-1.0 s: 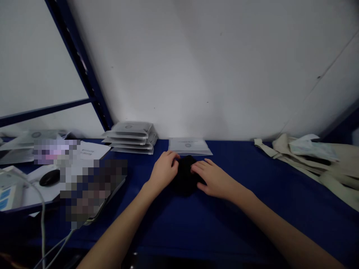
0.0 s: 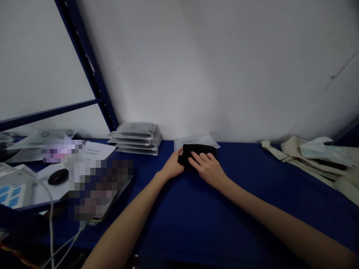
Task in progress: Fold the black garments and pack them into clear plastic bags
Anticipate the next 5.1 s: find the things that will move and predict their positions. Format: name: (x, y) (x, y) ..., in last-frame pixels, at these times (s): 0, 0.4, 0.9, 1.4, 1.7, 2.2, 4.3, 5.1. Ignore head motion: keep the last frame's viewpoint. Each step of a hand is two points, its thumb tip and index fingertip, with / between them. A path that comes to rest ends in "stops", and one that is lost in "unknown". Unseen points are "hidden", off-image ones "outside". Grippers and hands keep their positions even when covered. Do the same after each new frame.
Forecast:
black garment: (197, 155) (196, 154) (189, 154) (189, 152) (192, 152) (193, 152) hidden hidden
frosted clear plastic bag: (195, 142) (193, 141) (192, 140) (194, 140) (194, 144) (194, 145) stops
left hand: (184, 163)/(191, 149) (185, 158)/(184, 145) (190, 160)/(187, 145) (186, 159)/(188, 149) (181, 156)/(185, 151) (178, 156)/(183, 155) unknown
right hand: (200, 164)/(189, 159) (199, 165)/(187, 158) (193, 152)/(182, 147) (190, 149)/(187, 142) (201, 162)/(197, 156) (202, 160)/(202, 151) (217, 155)/(216, 159) (215, 150)/(210, 151)

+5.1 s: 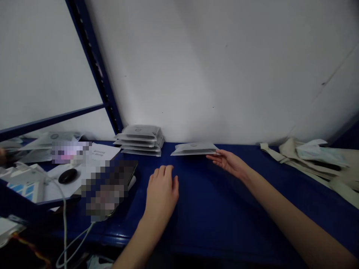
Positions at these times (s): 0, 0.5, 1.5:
frosted clear plastic bag: (195, 149) (182, 125) (145, 127)
left hand: (172, 177)/(173, 171) (115, 211)/(112, 195) (116, 200)/(101, 184)
right hand: (215, 151)/(210, 152) (201, 128)/(201, 132) (163, 132)/(159, 140)

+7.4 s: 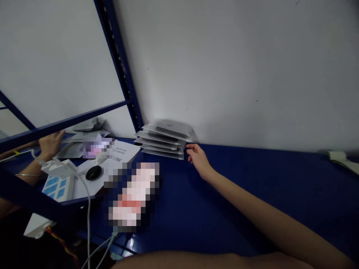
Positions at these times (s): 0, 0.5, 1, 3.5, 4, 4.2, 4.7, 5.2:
black garment: hidden hidden hidden hidden (229, 156) (230, 158) (227, 160) (219, 158)
frosted clear plastic bag: (171, 127) (168, 127) (163, 126) (231, 151) (230, 151) (231, 153) (231, 152) (230, 150)
right hand: (187, 151)/(185, 148) (183, 139)/(183, 144) (180, 129)/(183, 135) (262, 165)/(272, 171) (263, 162)/(266, 169) (259, 164)/(257, 170) (243, 173)/(232, 168) (224, 163)/(220, 161)

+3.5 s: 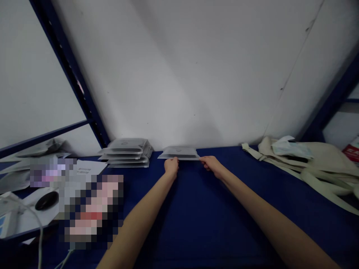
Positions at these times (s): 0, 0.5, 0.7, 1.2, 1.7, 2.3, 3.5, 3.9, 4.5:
black garment: hidden (179, 156) (180, 158) (178, 160) (174, 159) (177, 169) (191, 184) (190, 188) (179, 183)
left hand: (176, 159)/(179, 162) (163, 160)/(160, 160) (169, 165)/(167, 160) (173, 167)/(172, 154) (172, 167)/(171, 155) (165, 170)/(170, 156) (185, 189)/(191, 175) unknown
right hand: (199, 159)/(203, 162) (200, 157)/(201, 161) (198, 159)/(197, 163) (188, 167)/(182, 165) (178, 162)/(176, 161) (190, 175)/(191, 177) (197, 173)/(195, 169) (191, 170)/(195, 177) (201, 178)/(192, 173)

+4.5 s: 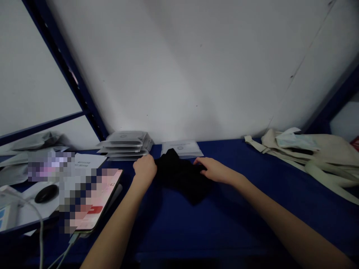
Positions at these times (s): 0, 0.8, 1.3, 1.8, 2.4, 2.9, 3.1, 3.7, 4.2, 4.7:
black garment: (181, 176) (199, 172) (195, 166) (192, 198) (188, 202) (184, 205) (183, 203) (188, 195) (192, 195) (192, 195)
left hand: (149, 163)/(152, 161) (173, 169)/(177, 157) (170, 157)/(170, 154) (188, 179)/(188, 188) (178, 178)/(181, 179) (174, 175)/(179, 175) (174, 174)/(175, 172) (170, 168)/(170, 162) (159, 158)/(158, 158) (157, 160)/(158, 159)
right hand: (203, 171)/(194, 166) (213, 151)/(217, 149) (230, 149)/(228, 148) (232, 157)/(227, 161) (195, 181)/(193, 184) (217, 236)/(211, 234) (221, 232)/(229, 241) (211, 185)/(231, 195) (217, 152)/(222, 157) (220, 158)/(225, 162)

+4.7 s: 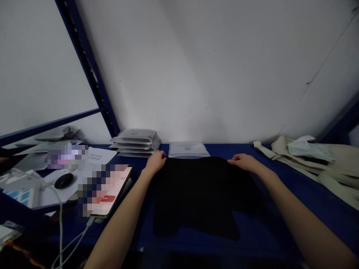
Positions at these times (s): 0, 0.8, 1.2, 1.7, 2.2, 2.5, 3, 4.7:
black garment: (199, 194) (200, 195) (205, 196) (204, 195) (206, 187) (205, 183) (205, 178) (201, 171)
left hand: (165, 158)/(166, 158) (160, 156)/(158, 163) (164, 160)/(163, 164) (172, 172)/(168, 176) (179, 231)/(176, 214) (182, 235)/(189, 208) (166, 177)/(171, 178) (165, 158)/(163, 162)
right hand: (228, 161)/(233, 165) (232, 159)/(240, 167) (233, 161)/(238, 166) (230, 190)/(235, 190) (235, 237)/(229, 226) (236, 209)/(230, 211) (230, 180)/(226, 177) (261, 184)/(243, 177)

